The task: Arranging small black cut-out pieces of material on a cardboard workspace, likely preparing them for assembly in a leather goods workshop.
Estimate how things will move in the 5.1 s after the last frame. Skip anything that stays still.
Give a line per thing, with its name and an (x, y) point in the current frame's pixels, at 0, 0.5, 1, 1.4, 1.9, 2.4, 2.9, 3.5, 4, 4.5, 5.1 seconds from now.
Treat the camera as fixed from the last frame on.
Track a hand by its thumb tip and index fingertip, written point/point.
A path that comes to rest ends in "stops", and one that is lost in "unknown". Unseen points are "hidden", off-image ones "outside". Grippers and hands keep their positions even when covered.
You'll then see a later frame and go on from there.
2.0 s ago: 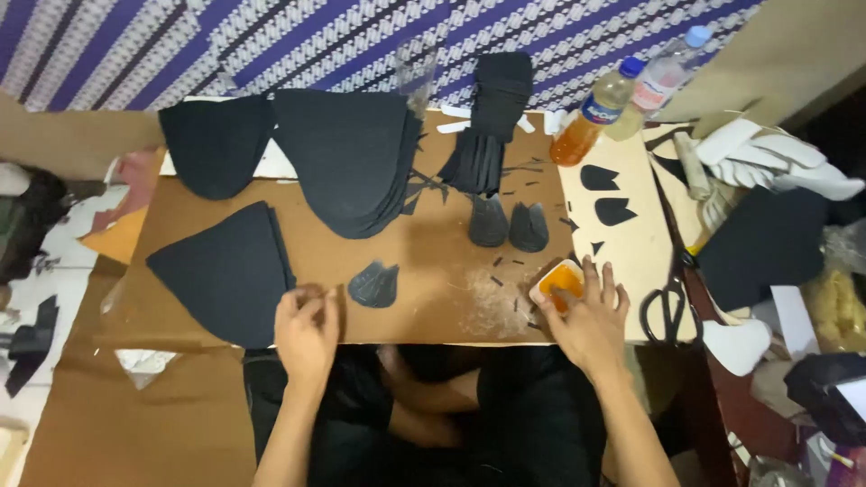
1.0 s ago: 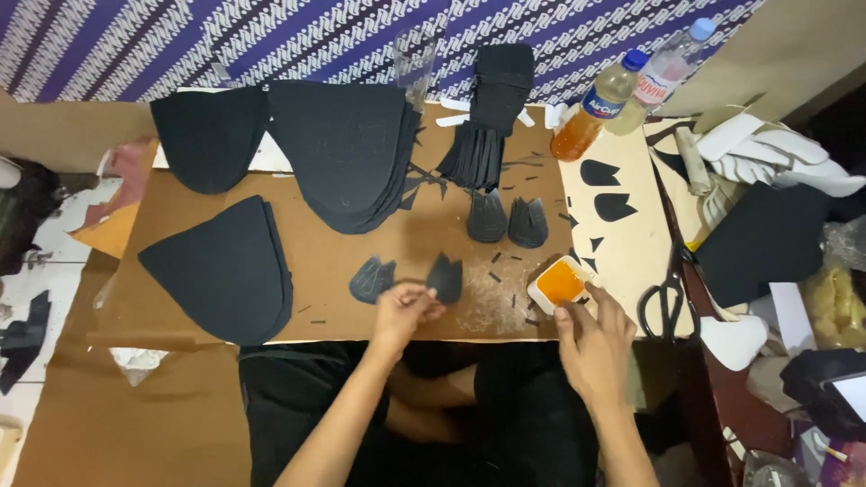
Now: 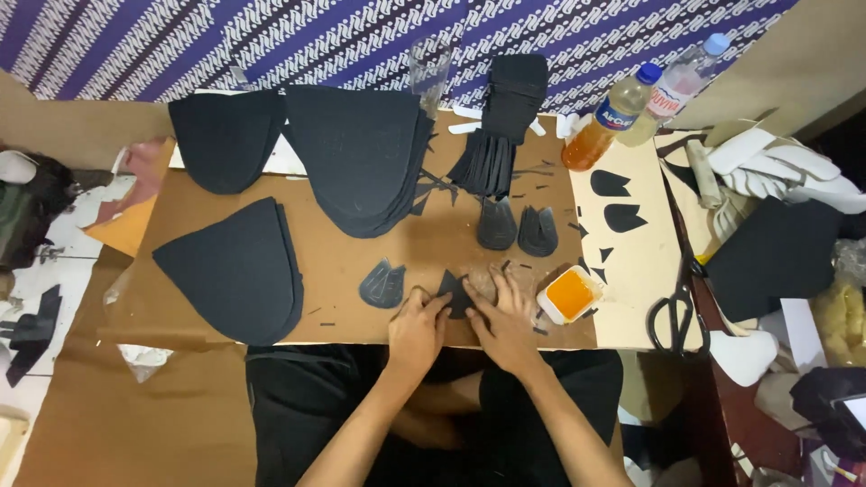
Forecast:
right hand: (470, 311)/(462, 283) (475, 307)/(464, 280) (482, 303)/(472, 286) (477, 298)/(462, 274) (478, 330)/(467, 308) (490, 297)/(463, 281) (485, 339)/(458, 307) (493, 322)/(456, 296) (484, 317)/(457, 291) (475, 323)/(445, 295) (468, 321)/(445, 293)

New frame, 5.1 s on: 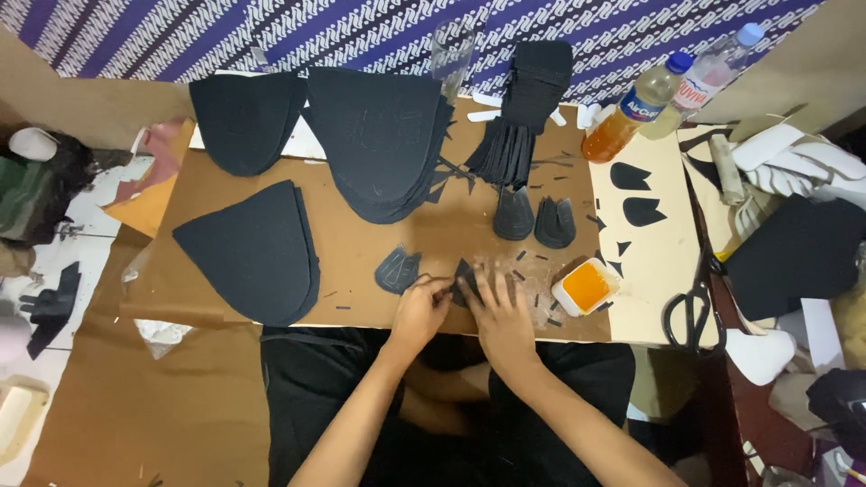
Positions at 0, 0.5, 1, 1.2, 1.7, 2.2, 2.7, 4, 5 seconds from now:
left hand: (452, 295)/(455, 284) (451, 295)/(454, 285) (451, 295)/(453, 285) (452, 294)/(452, 284) (450, 296)/(451, 286) (445, 293)/(446, 283) (436, 296)/(444, 293) (432, 297)/(435, 324) (427, 297)/(433, 327)
right hand: (482, 310)/(460, 281) (495, 305)/(472, 280) (493, 297)/(467, 269) (498, 295)/(477, 262) (561, 309)/(568, 291) (572, 291)/(588, 284) (576, 316)/(579, 317) (471, 287)/(464, 262) (473, 308)/(462, 287)

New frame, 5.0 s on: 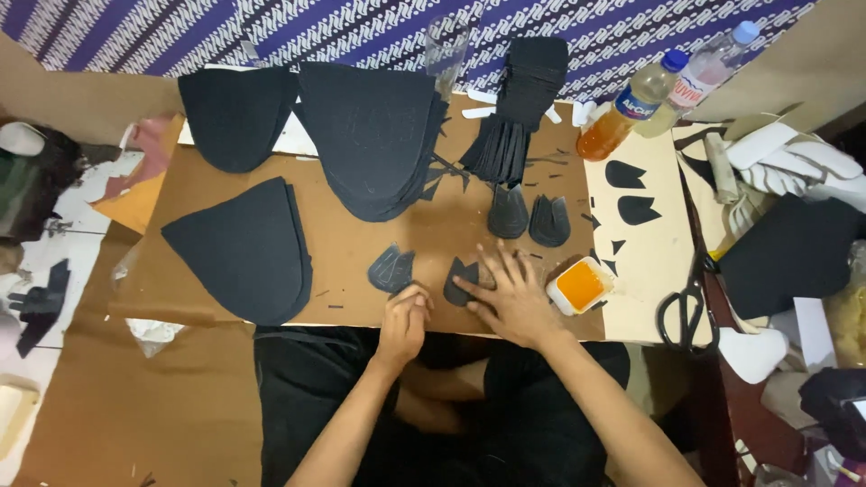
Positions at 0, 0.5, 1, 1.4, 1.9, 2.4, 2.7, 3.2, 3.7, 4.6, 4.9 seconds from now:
small black tulip-shaped cut-out: (461, 283) (464, 281) (460, 282) (463, 283) (463, 283) (463, 283) (464, 284) (465, 283) (465, 283) (466, 282) (610, 231)
left hand: (420, 295)/(427, 325) (419, 293)/(428, 323) (422, 292)/(423, 321) (422, 292)/(427, 324) (423, 293)/(429, 325) (424, 291)/(433, 314) (438, 291)/(442, 284) (437, 285)/(443, 286) (436, 279)/(443, 285) (428, 279)/(442, 288) (423, 286)/(437, 283)
right hand: (467, 306)/(455, 284) (456, 324)/(444, 298) (476, 323)/(466, 298) (462, 312)/(450, 283) (473, 334)/(465, 301) (476, 323)/(474, 296) (473, 291)/(471, 263) (498, 310)/(501, 305) (491, 285)/(495, 274) (483, 273)/(511, 251) (637, 245)/(664, 234)

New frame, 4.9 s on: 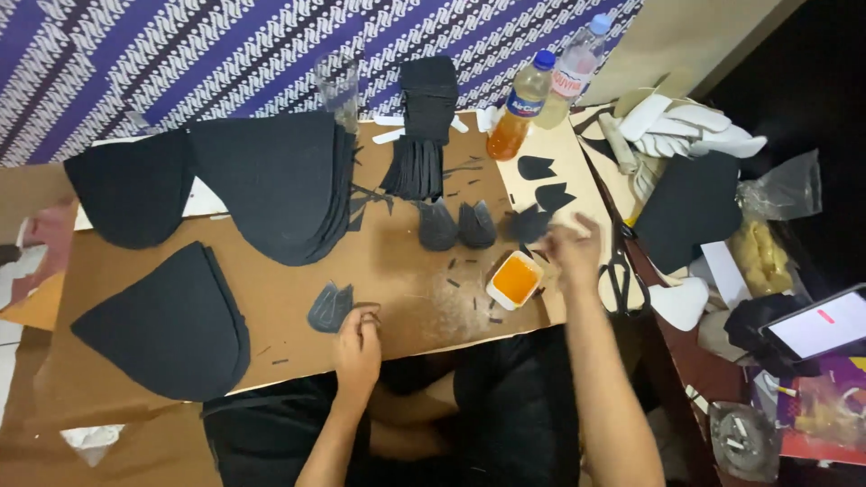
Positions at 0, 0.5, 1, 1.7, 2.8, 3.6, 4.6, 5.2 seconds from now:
small black tulip-shaped cut-out: (529, 225) (578, 226) (584, 224) (578, 245) stops
small black tulip-shaped cut-out: (330, 307) (330, 307) (330, 307) (334, 307) (393, 300) (401, 304) stops
left hand: (365, 318)/(379, 312) (364, 320)/(380, 313) (355, 332)/(353, 331) (348, 326)/(307, 307) (382, 309)/(384, 313) (398, 323)/(402, 309) (396, 328)/(396, 319) (387, 326)/(390, 321)
right hand: (556, 232)/(578, 216) (593, 236)/(622, 228) (603, 240)/(612, 209) (498, 302)/(518, 283) (519, 308)/(526, 314) (457, 315)/(462, 311) (428, 311)/(409, 290) (417, 316)/(394, 296)

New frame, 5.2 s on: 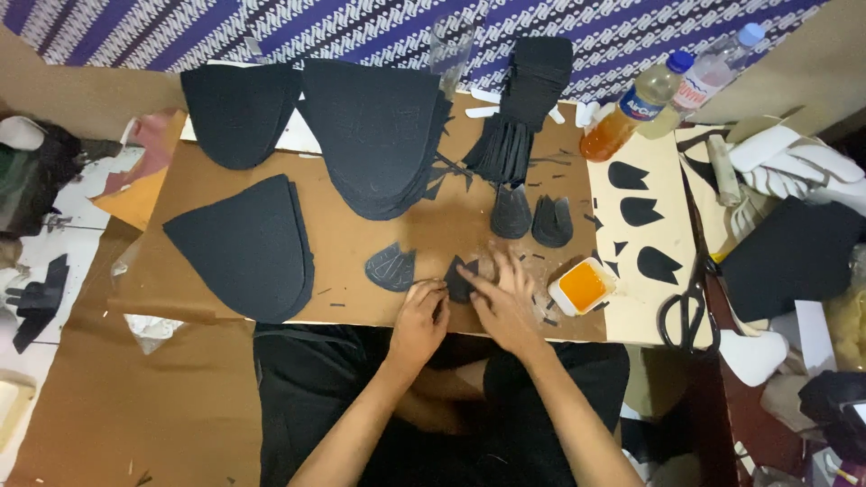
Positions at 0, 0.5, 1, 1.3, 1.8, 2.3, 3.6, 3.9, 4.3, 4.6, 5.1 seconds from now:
left hand: (445, 297)/(449, 292) (430, 297)/(439, 292) (422, 295)/(435, 302) (419, 293)/(430, 304) (420, 292)/(430, 304) (421, 294)/(431, 303) (427, 301)/(445, 294) stops
right hand: (476, 295)/(457, 269) (472, 307)/(453, 290) (468, 314)/(448, 292) (466, 304)/(447, 278) (476, 310)/(457, 282) (471, 302)/(464, 274) (574, 319)/(582, 318) (536, 322)/(550, 319) (471, 290)/(471, 264) (475, 291)/(469, 270) (463, 283)/(453, 264)

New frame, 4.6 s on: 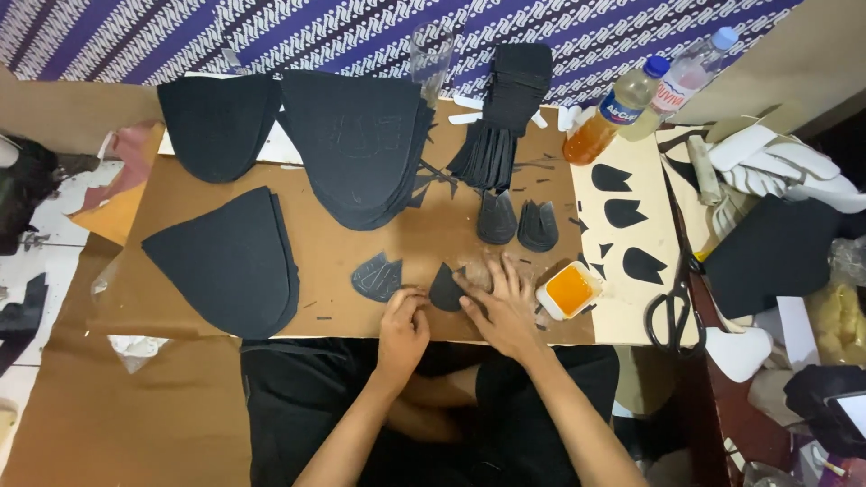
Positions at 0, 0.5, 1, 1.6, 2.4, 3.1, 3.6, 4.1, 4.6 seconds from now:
right hand: (462, 299)/(455, 277) (450, 291)/(439, 272) (459, 317)/(454, 286) (443, 313)/(441, 281) (437, 332)/(435, 301) (462, 316)/(461, 284) (457, 336)/(461, 311) (446, 336)/(450, 312) (434, 329)/(432, 300)

